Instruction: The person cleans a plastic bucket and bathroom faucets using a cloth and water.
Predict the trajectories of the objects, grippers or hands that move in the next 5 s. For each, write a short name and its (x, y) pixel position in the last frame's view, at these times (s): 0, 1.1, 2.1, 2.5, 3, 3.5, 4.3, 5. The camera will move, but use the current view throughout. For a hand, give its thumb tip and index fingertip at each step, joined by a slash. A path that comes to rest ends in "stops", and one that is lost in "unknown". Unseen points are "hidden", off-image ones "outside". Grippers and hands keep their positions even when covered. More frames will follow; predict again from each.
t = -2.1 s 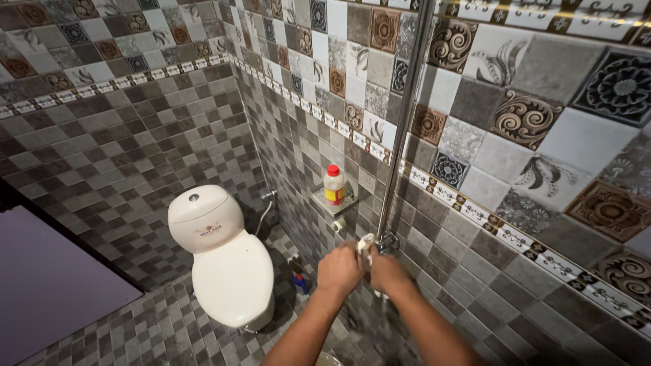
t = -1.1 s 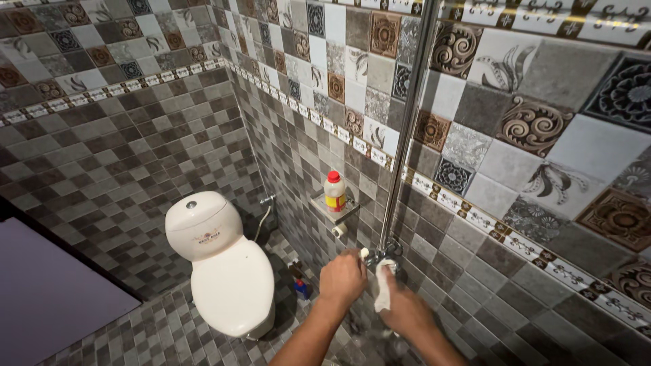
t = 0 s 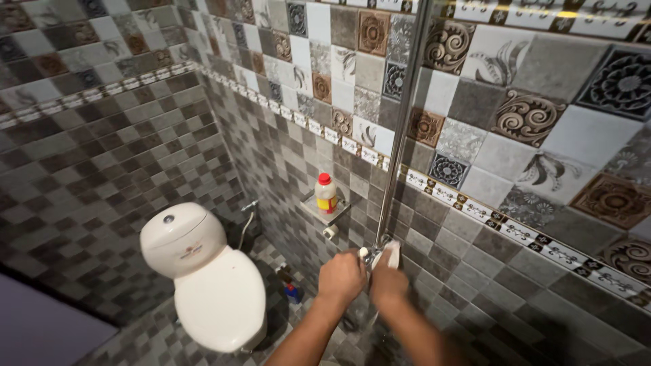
white cloth: (391, 254) (384, 289) (396, 262) (386, 276) (389, 268) (410, 178) (390, 209) (396, 209)
white hose with chrome nozzle: (363, 253) (367, 256) (366, 255) (364, 256) (365, 257) (378, 219) (365, 224) (381, 186)
left hand: (362, 258)/(357, 261) (361, 262)/(356, 266) (362, 261)/(356, 266) (360, 260)/(355, 266) (361, 262)/(355, 266) (373, 226)/(374, 221) (368, 223)/(362, 234) (381, 186)/(377, 201)
right hand: (378, 277)/(392, 253) (379, 272)/(397, 258) (375, 276)/(396, 261) (378, 276)/(392, 264) (391, 291)/(396, 258) (410, 190)/(415, 163) (389, 216)/(400, 195) (388, 216)/(405, 197)

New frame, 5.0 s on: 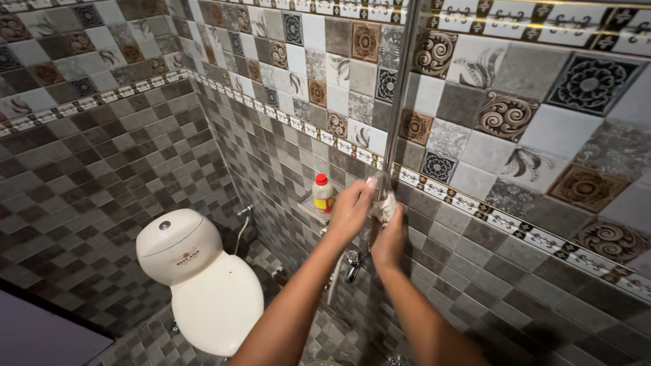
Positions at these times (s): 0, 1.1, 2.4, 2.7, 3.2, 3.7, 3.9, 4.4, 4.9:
white cloth: (384, 206) (364, 253) (383, 211) (393, 207) (392, 253) (390, 218) (384, 242) (358, 253) (347, 250)
white hose with chrome nozzle: (370, 185) (340, 264) (352, 245) (366, 242) (379, 236) (358, 231) (355, 238) (345, 260) (337, 269)
left hand: (370, 184)/(366, 199) (344, 262)/(336, 274) (355, 244)/(352, 248) (375, 251)/(369, 248) (388, 249)/(387, 244) (360, 228)/(354, 238) (358, 235)/(351, 245) (351, 256)/(346, 263) (341, 264)/(338, 274)
right hand: (378, 213)/(393, 195) (359, 263)/(372, 254) (393, 217)/(387, 203) (421, 196)/(391, 198) (404, 239)/(387, 237) (385, 214)/(384, 216) (376, 241)/(385, 241) (365, 249)/(361, 252) (348, 249)/(352, 245)

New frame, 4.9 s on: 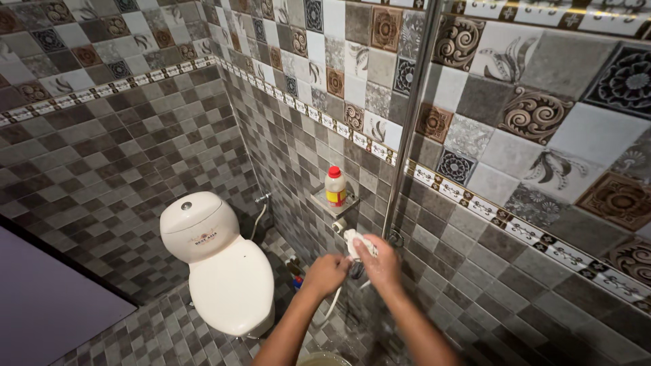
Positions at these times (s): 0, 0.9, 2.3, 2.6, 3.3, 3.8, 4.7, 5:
white cloth: (357, 243) (378, 258) (333, 268) (290, 262) (284, 280) (252, 315) (363, 257) (360, 263)
white hose with chrome nozzle: (346, 261) (344, 271) (330, 311) (330, 317) (305, 294) (324, 291) (343, 289) (351, 277)
left hand: (350, 257)/(346, 266) (344, 270)/(345, 276) (319, 258)/(333, 267) (287, 255)/(298, 259) (291, 282)/(290, 282) (259, 319)/(264, 322) (360, 248)/(367, 248) (361, 256)/(367, 253)
right hand: (358, 241)/(363, 239) (386, 252)/(382, 251) (320, 328)/(329, 319) (318, 332)/(325, 330) (296, 302)/(316, 299) (319, 294)/(331, 287) (339, 296)/(348, 285) (351, 281)/(352, 282)

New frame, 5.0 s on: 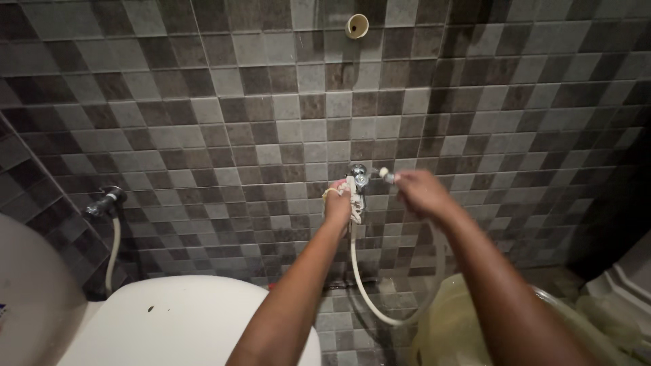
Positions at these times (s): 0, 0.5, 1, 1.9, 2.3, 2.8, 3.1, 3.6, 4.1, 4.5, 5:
white cloth: (352, 198) (358, 182) (347, 174) (346, 169) (341, 197) (351, 206) (347, 206) (337, 200) (347, 205) (346, 163) (345, 185)
white hose with chrome nozzle: (390, 177) (394, 177) (385, 186) (388, 187) (383, 190) (382, 192) (382, 197) (382, 194) (374, 194) (381, 192) (385, 192)
left hand: (348, 188)/(350, 181) (357, 183)/(356, 173) (365, 178)/(363, 173) (357, 170)/(353, 170) (348, 194)/(349, 192) (367, 209)/(345, 195) (353, 204)/(343, 201) (359, 201)/(345, 195) (353, 200)/(345, 208) (370, 179)/(360, 177) (373, 199)/(366, 195)
right hand: (397, 176)/(392, 186) (401, 184)/(397, 193) (392, 189)/(385, 199) (396, 191)/(386, 199) (389, 195)/(381, 203) (389, 197)/(381, 206) (390, 201)/(382, 210) (388, 196)/(380, 207) (382, 198)/(375, 208) (389, 193)/(382, 205) (395, 194)/(387, 205)

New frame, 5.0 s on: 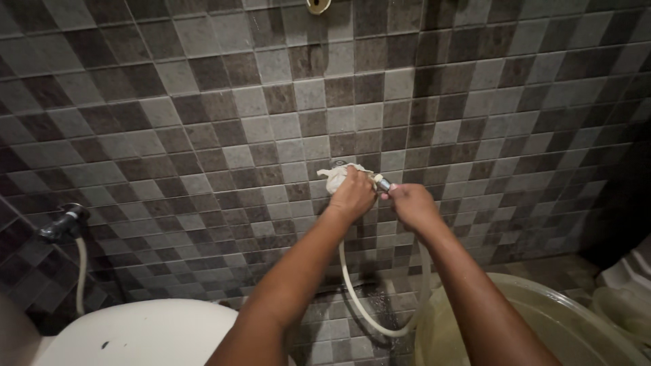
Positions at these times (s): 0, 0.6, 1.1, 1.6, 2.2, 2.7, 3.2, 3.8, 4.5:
white cloth: (339, 177) (336, 163) (347, 154) (339, 163) (347, 154) (344, 164) (339, 168) (346, 159) (328, 191)
left hand: (370, 191)/(362, 187) (348, 157)/(345, 157) (360, 160)/(358, 163) (353, 160)/(346, 162) (370, 171)/(361, 166) (372, 173)/(369, 173) (350, 161)/(341, 159) (364, 170)/(363, 169) (333, 184)/(331, 184)

